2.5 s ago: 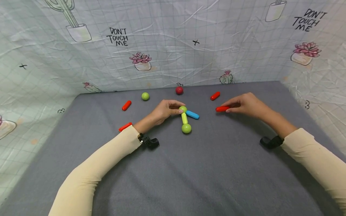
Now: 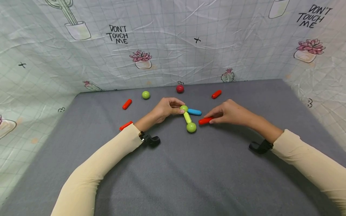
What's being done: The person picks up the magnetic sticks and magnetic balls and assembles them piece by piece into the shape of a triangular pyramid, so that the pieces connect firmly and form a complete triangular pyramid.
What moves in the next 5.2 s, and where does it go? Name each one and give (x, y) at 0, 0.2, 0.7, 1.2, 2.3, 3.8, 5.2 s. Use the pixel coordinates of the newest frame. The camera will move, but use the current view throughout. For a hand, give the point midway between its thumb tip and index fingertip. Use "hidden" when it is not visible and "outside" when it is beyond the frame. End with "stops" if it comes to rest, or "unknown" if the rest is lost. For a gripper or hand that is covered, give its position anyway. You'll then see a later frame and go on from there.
green magnetic ball: (184, 109) (184, 109) (184, 109) (184, 109) (184, 109) (181, 125) (181, 124)
green magnetic ball: (191, 127) (193, 127) (195, 127) (195, 127) (196, 126) (204, 122) (205, 122)
blue magnetic stick: (195, 112) (195, 111) (195, 111) (195, 110) (195, 110) (182, 115) (182, 115)
yellow-green magnetic stick: (187, 118) (188, 117) (189, 118) (189, 117) (190, 117) (193, 124) (193, 123)
red magnetic stick: (205, 121) (205, 121) (205, 122) (206, 122) (206, 122) (200, 114) (196, 115)
left hand: (183, 109) (183, 109) (183, 109) (183, 109) (183, 109) (180, 126) (181, 126)
right hand: (207, 121) (206, 122) (207, 122) (206, 122) (201, 124) stops

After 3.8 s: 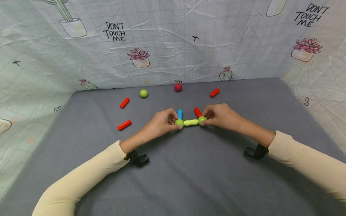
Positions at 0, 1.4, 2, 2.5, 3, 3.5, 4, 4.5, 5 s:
left hand: (179, 125) (179, 125) (179, 125) (179, 126) (180, 123) (172, 90) (178, 87) (174, 87) (173, 88)

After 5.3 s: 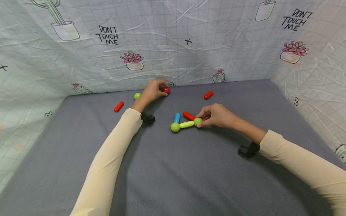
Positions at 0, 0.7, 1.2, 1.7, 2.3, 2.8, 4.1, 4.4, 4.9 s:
dark red magnetic ball: (167, 91) (174, 97) (179, 108) (180, 109) stops
left hand: (167, 91) (174, 97) (178, 107) (178, 109) (180, 108) (182, 109) (176, 129) stops

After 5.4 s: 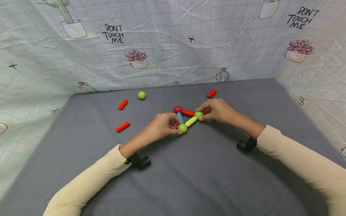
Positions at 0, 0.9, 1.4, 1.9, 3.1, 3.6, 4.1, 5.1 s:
green magnetic ball: (198, 115) (197, 112) (195, 111) (196, 111) (196, 111) (195, 111) (188, 111) (187, 112)
blue magnetic stick: (180, 118) (180, 119) (180, 121) (181, 120) (181, 120) (180, 121) (175, 122) (173, 123)
red magnetic stick: (188, 112) (186, 112) (185, 113) (184, 112) (184, 112) (184, 112) (178, 113) (176, 114)
dark red magnetic ball: (177, 110) (175, 111) (174, 113) (174, 113) (174, 113) (173, 113) (167, 114) (166, 116)
red magnetic stick: (212, 94) (212, 94) (212, 94) (212, 94) (212, 94) (211, 98) (200, 103) (185, 107)
left hand: (180, 130) (176, 115) (175, 113) (176, 113) (176, 113) (175, 113) (169, 115) (167, 116)
right hand: (197, 116) (196, 113) (195, 112) (202, 104) (211, 95) (210, 99) (198, 105) (185, 108)

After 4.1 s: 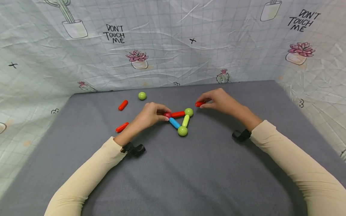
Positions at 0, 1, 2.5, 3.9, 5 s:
green magnetic ball: (183, 131) (182, 131) (174, 131) stops
red magnetic stick: (200, 104) (185, 108) (183, 111) stops
left hand: (169, 116) (167, 117) (169, 114) (123, 103) (126, 105)
right hand: (198, 106) (185, 109) (187, 116) stops

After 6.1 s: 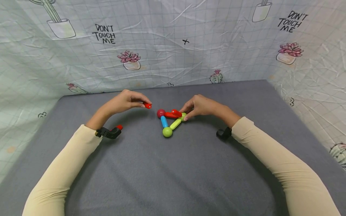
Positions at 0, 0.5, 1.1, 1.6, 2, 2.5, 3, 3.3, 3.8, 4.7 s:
green magnetic ball: (168, 132) (168, 132) (167, 132) (167, 132) (167, 131) (166, 132) (166, 131) (166, 131) (161, 132) (151, 128)
green magnetic ball: (183, 116) (183, 116) (184, 116) (183, 116) (184, 116) (183, 117) (183, 117) (183, 117) (181, 120) (173, 136)
yellow-green magnetic stick: (176, 124) (176, 124) (175, 123) (175, 123) (175, 124) (175, 124) (175, 123) (175, 124) (171, 126) (162, 132)
red magnetic stick: (171, 115) (171, 115) (171, 115) (172, 115) (172, 115) (172, 115) (171, 115) (172, 115) (170, 117) (172, 125)
dark red magnetic ball: (161, 113) (161, 113) (161, 114) (161, 114) (161, 114) (161, 114) (162, 113) (161, 113) (160, 113) (172, 115)
red magnetic stick: (177, 113) (176, 113) (177, 113) (176, 112) (177, 113) (176, 113) (176, 113) (175, 113) (173, 116) (166, 126)
red magnetic stick: (147, 106) (155, 106) (162, 109) (165, 111) (165, 112) (165, 111) (165, 111) (164, 111) (162, 112) (166, 115)
left hand: (147, 106) (154, 106) (161, 108) (163, 111) (163, 112) (163, 111) (163, 111) (161, 109) (150, 119) (150, 128)
right hand: (181, 117) (181, 117) (181, 117) (181, 117) (181, 118) (181, 118) (181, 118) (181, 118) (179, 122) (169, 115)

